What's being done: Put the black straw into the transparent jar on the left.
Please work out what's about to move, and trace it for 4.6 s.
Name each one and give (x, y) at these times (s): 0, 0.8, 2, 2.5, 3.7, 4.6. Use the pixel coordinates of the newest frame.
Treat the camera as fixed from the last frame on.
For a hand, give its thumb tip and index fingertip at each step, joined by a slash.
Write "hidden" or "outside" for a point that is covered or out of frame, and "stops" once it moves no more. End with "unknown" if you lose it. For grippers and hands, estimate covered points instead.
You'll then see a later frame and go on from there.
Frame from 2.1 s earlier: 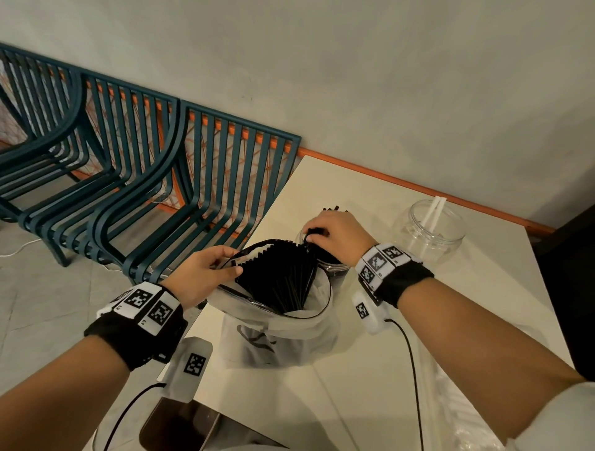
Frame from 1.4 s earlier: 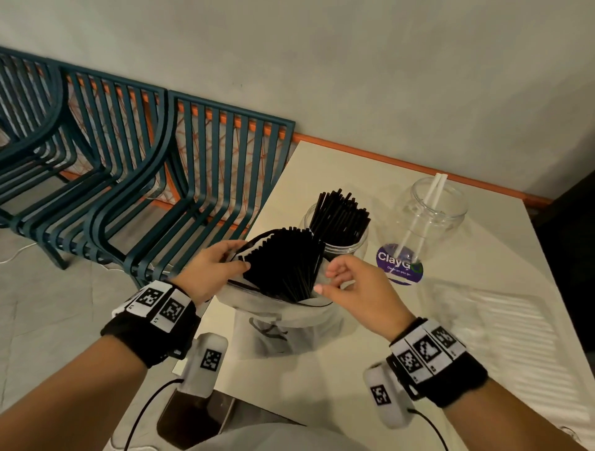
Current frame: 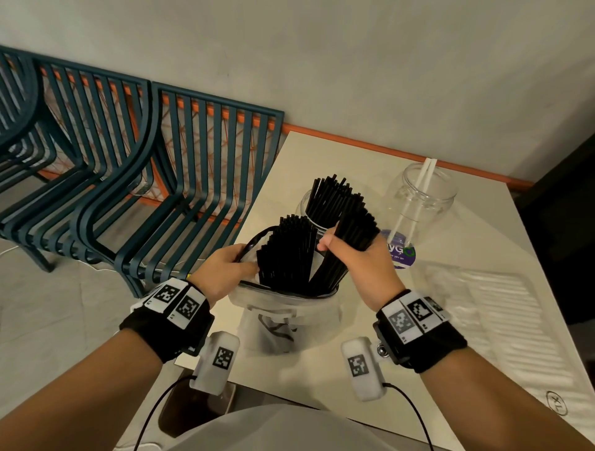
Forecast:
translucent zip bag with black trim: (286, 310) (288, 303) (284, 302) (285, 299) (284, 300) (276, 302)
bunch of black straws: (346, 244) (362, 169) (327, 198) hidden hidden hidden
left hand: (256, 269)/(264, 262) (255, 242)/(262, 247) (256, 238)/(259, 244) (256, 237)/(259, 246) (253, 237)/(257, 245) (257, 240)/(262, 241)
right hand: (325, 238)/(323, 243) (354, 142)/(354, 144) (318, 194)/(316, 186) (328, 201)/(354, 165) (316, 180)/(314, 179) (297, 289)/(295, 285)

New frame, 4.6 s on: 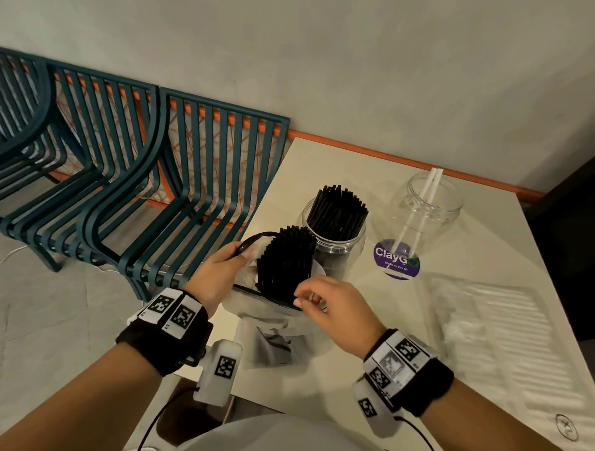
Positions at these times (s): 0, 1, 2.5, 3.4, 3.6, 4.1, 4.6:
translucent zip bag with black trim: (274, 314) (276, 359) (282, 317) (275, 315) stops
bunch of black straws: hidden hidden (340, 233) (397, 162) (367, 173) (332, 210) hidden
left hand: (256, 250)/(262, 250) (271, 329)/(266, 317) (246, 279)/(258, 266) (241, 248)/(259, 257) (241, 246)/(258, 255) stops
right hand: (295, 301)/(294, 296) (267, 324)/(295, 287) (313, 248)/(312, 244) (369, 157)/(373, 156) (335, 173)/(337, 170) (345, 177)/(330, 170) (309, 215)/(317, 181)

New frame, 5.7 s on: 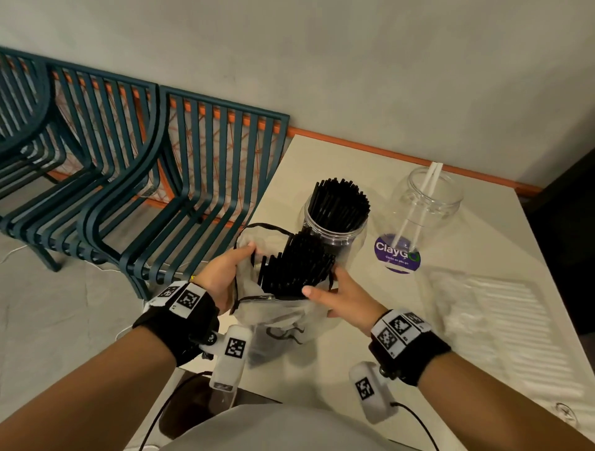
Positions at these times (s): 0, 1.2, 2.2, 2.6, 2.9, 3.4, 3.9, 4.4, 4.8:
translucent zip bag with black trim: (282, 312) (283, 302) (286, 294) (284, 293) (284, 293) (284, 294) (284, 293) (281, 292) (278, 291)
bunch of black straws: hidden (303, 267) (383, 163) (396, 141) (365, 173) (334, 205) hidden hidden hidden
left hand: (255, 245)/(270, 254) (261, 244)/(277, 250) (257, 238)/(275, 238) (255, 235)/(274, 238) (253, 236)/(272, 235) (252, 237)/(273, 236) (253, 235)/(273, 235) (250, 235)/(268, 234) (247, 235)/(267, 233)
right hand: (302, 288)/(313, 260) (285, 286)/(294, 258) (379, 128)/(383, 128) (396, 100)/(399, 102) (351, 148)/(353, 147) (344, 183)/(331, 172) (325, 195)/(313, 177) (308, 214)/(310, 182) (317, 203)/(337, 167)

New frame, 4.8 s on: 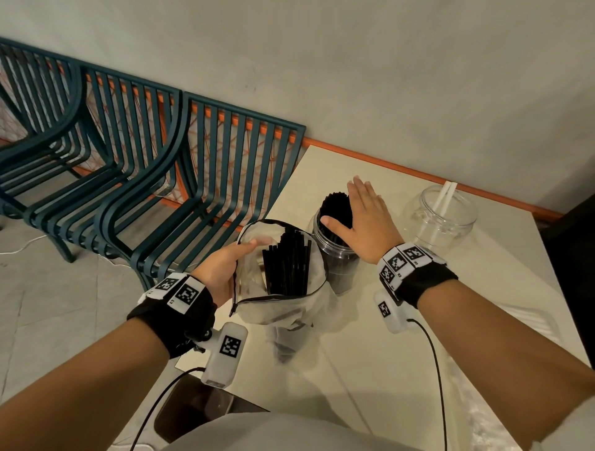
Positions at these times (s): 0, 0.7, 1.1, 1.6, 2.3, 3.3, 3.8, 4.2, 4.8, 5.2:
translucent zip bag with black trim: (282, 301) (284, 302) (283, 302) (283, 302) (283, 316) (289, 304) stops
bunch of black straws: hidden hidden hidden hidden (316, 273) (362, 230) (393, 185) (382, 188) (377, 189) (351, 211)
left hand: (255, 243)/(275, 242) (258, 242)/(277, 242) (256, 243)/(275, 243) (257, 242)/(276, 242) (288, 265)/(283, 266) (271, 249)/(284, 251) (268, 249)/(280, 250) stops
right hand: (326, 216)/(349, 181) (325, 224)/(337, 195) (328, 218)/(338, 180) (325, 209)/(332, 186) (284, 296)/(315, 261) (358, 183)/(365, 191) (411, 135)/(420, 143) (378, 151)/(397, 152) (377, 154)/(388, 154) (341, 186)/(358, 163)

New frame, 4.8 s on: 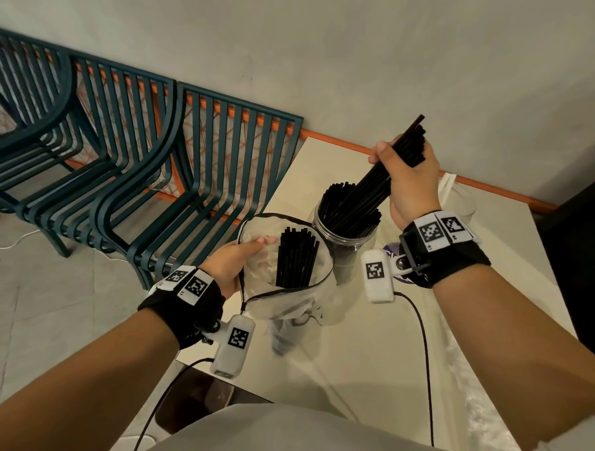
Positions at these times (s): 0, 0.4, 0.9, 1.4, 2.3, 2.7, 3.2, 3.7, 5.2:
translucent zip bag with black trim: (288, 296) (289, 296) (289, 295) (284, 295) (285, 296) (290, 301) (301, 292) (297, 273) (312, 332)
bunch of black straws: (379, 179) (352, 203) hidden hidden hidden hidden hidden hidden hidden
bunch of black straws: (297, 259) (296, 258) (296, 257) (292, 257) (293, 261) (312, 270) (326, 266) (354, 276) (442, 237)
left hand: (265, 242)/(276, 243) (264, 241)/(277, 242) (266, 241)/(278, 242) (260, 243)/(272, 243) (260, 244)/(268, 248) (266, 248)/(276, 256) (292, 247)/(309, 258) (274, 253)/(273, 251) (309, 327)/(299, 284)
right hand: (379, 144)/(391, 144) (342, 177)/(360, 154) (317, 204)/(316, 185) (349, 227)/(362, 187) (318, 208)/(325, 193) (306, 282)/(326, 251) (299, 270)/(312, 250) (328, 277)/(345, 259) (393, 244)/(400, 240)

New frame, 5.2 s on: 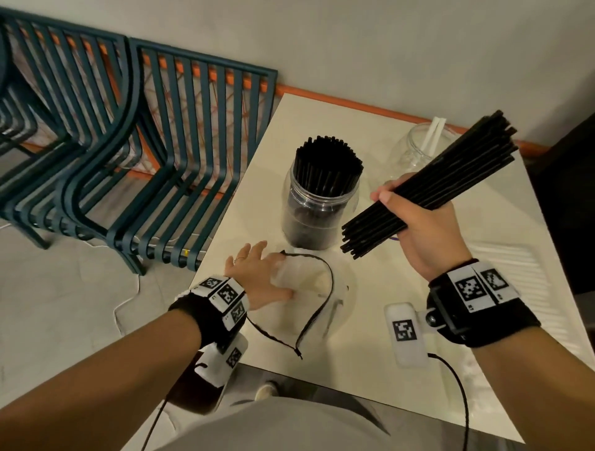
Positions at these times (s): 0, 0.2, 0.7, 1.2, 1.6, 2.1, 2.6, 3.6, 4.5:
translucent zip bag with black trim: (299, 299) (287, 304) stops
bunch of black straws: (432, 184) (421, 148) (363, 99) (338, 135) (336, 138) hidden hidden hidden hidden
left hand: (297, 294)/(285, 252) (290, 266)/(284, 232) (289, 213)/(302, 179) (292, 214)/(302, 178) (294, 214)/(302, 176) (297, 212)/(303, 176) (305, 149)/(289, 137) (320, 133)/(308, 130) (299, 129)/(292, 124)
right hand: (379, 197)/(386, 191) (365, 167)/(370, 161) (326, 117)/(333, 109) (312, 173)/(325, 142) (367, 97)/(394, 41) (306, 160)/(302, 144) (317, 190)/(361, 135) (311, 183)/(351, 118) (304, 176)/(313, 135)

